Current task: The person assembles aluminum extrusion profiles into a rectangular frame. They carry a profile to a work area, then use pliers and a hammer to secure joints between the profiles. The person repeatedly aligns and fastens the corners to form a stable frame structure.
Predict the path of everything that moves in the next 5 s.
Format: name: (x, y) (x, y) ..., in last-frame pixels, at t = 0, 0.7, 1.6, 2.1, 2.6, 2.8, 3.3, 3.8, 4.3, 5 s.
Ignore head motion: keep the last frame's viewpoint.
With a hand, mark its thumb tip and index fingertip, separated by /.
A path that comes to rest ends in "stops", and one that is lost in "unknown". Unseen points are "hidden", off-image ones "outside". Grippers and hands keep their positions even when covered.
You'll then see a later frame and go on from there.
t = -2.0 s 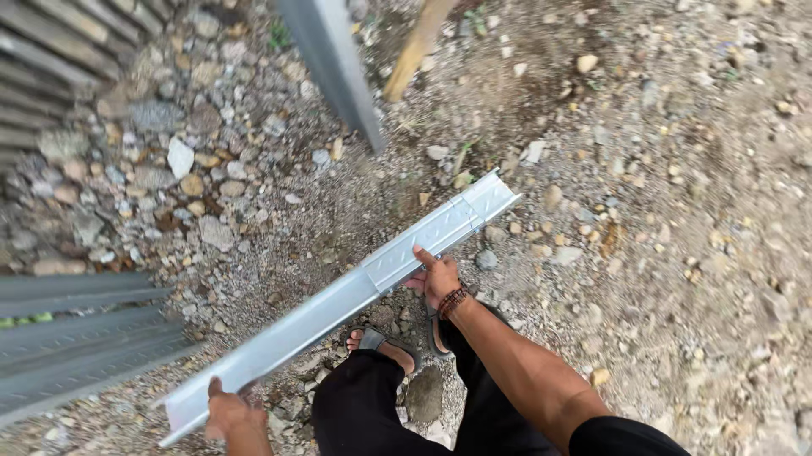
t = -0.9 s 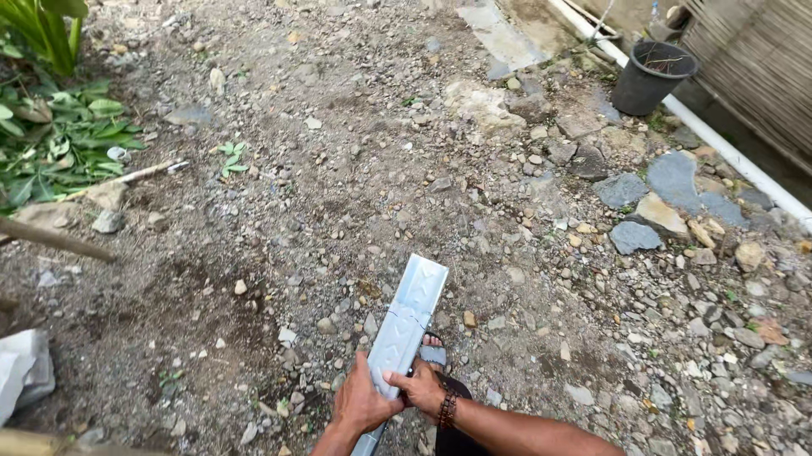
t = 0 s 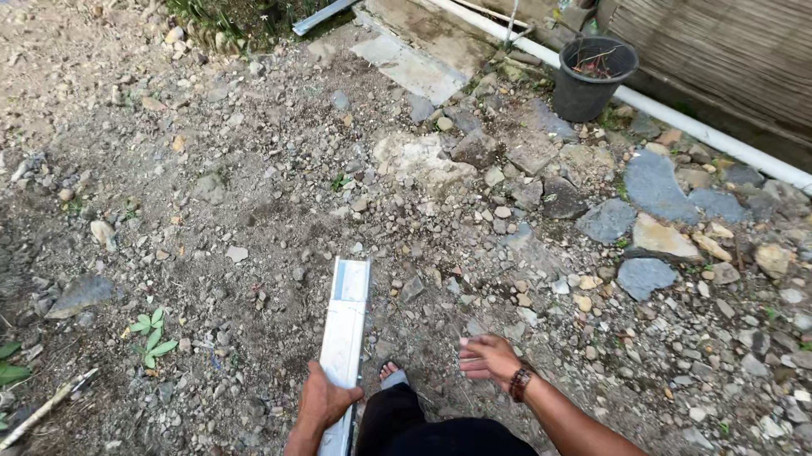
long silver metal channel with screwed-on extension: (339, 377) (345, 177) (371, 17) outside outside outside outside outside outside outside
left hand: (358, 393)/(318, 367) (346, 195)/(322, 174) (369, 26)/(354, 14) outside outside outside outside outside outside outside
right hand: (466, 342)/(464, 343) (446, 162)/(446, 167) (455, 31)/(459, 43) outside outside outside outside outside outside outside

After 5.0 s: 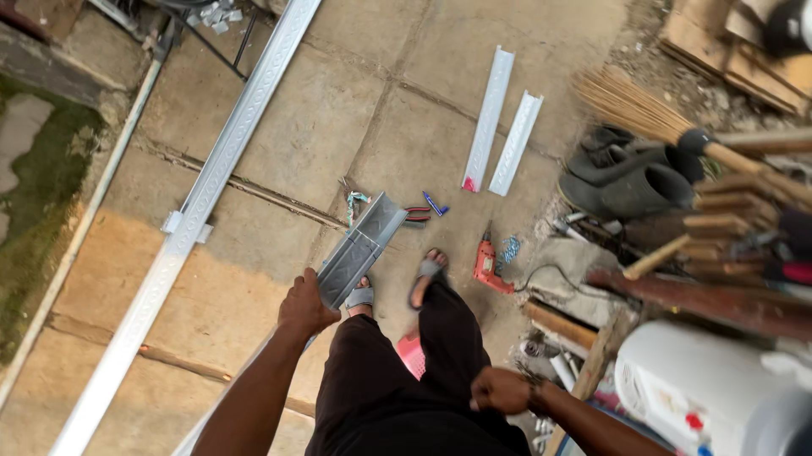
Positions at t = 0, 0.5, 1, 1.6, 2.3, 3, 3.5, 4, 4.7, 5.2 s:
long silver metal channel with screwed-on extension: (324, 294) (335, 283) (349, 303) (344, 306) (356, 312) stops
red and black handled pliers: (416, 214) (416, 214) (415, 230) (438, 225) (440, 229) stops
left hand: (338, 315)/(312, 279) (366, 275)/(345, 255) (376, 292)/(358, 274) (378, 277)/(361, 260) (384, 272)/(379, 261) stops
right hand: (473, 407)/(490, 408) (437, 220)/(438, 216) (433, 234)/(415, 221) (450, 233)/(449, 223) (451, 238)/(455, 237) (447, 235)/(453, 237) (445, 239)/(452, 242) (446, 241)/(451, 242) (436, 234)/(440, 237) (437, 233)/(443, 238)

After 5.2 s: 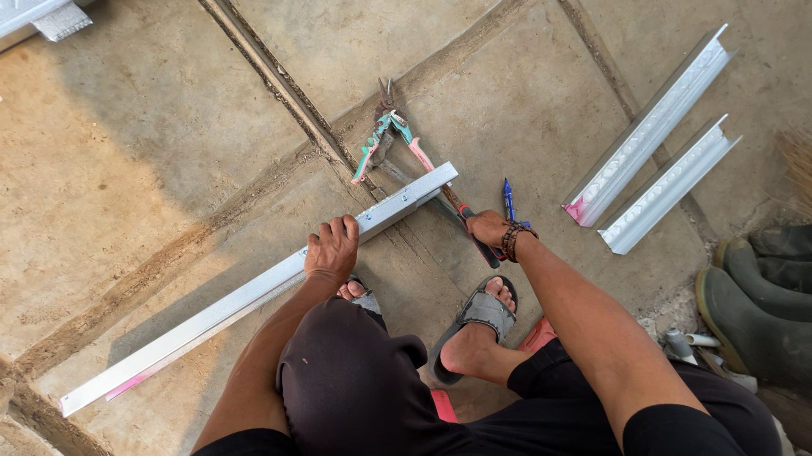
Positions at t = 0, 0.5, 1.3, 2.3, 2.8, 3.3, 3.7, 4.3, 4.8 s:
long silver metal channel with screwed-on extension: (264, 289) (266, 287) (264, 285) (265, 284) (256, 237) stops
red and black handled pliers: (467, 217) (466, 213) (458, 216) (459, 213) (463, 187) (460, 195) (460, 192) (458, 191) (468, 189)
left hand: (347, 240)/(344, 219) (348, 240)/(345, 220) (346, 236)/(344, 217) (345, 237)/(342, 218) (345, 208)/(337, 187) stops
right hand: (467, 223)/(473, 237) (457, 229)/(465, 237) (461, 235)/(471, 241) (462, 238)/(470, 246) (462, 207)/(468, 216) (457, 214)/(466, 219) (458, 210)/(461, 218) (459, 212)/(460, 217) (467, 205)/(475, 209)

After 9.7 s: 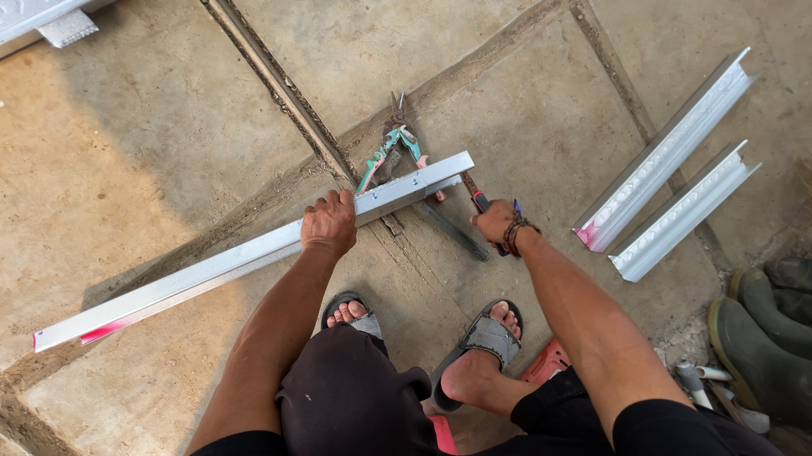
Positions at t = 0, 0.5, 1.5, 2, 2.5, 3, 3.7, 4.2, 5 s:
red and black handled pliers: (481, 203) (481, 209) (471, 208) (468, 209) (468, 209) (473, 217) (466, 209) stops
right hand: (475, 220)/(482, 228) (477, 226)/(486, 230) (469, 225)/(471, 230) (464, 225)/(470, 233) (462, 223)/(465, 229) (467, 236)/(478, 237) (460, 229)/(472, 232) (458, 228)/(469, 231) (465, 234)/(468, 242)

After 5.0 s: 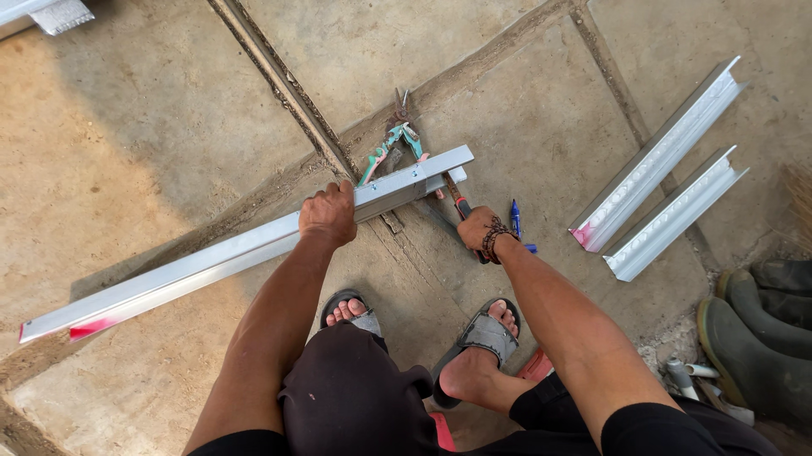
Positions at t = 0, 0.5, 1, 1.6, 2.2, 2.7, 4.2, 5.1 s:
red and black handled pliers: (463, 208) (470, 212) (466, 207) (468, 209) (463, 209) (470, 208) (479, 215) (475, 206)
right hand: (463, 232)/(467, 240) (469, 232)/(479, 235) (458, 226)/(463, 236) (465, 227)/(470, 234) (460, 227)/(466, 231) (466, 228)/(475, 232) (475, 232)/(480, 229) (472, 219)/(473, 225)

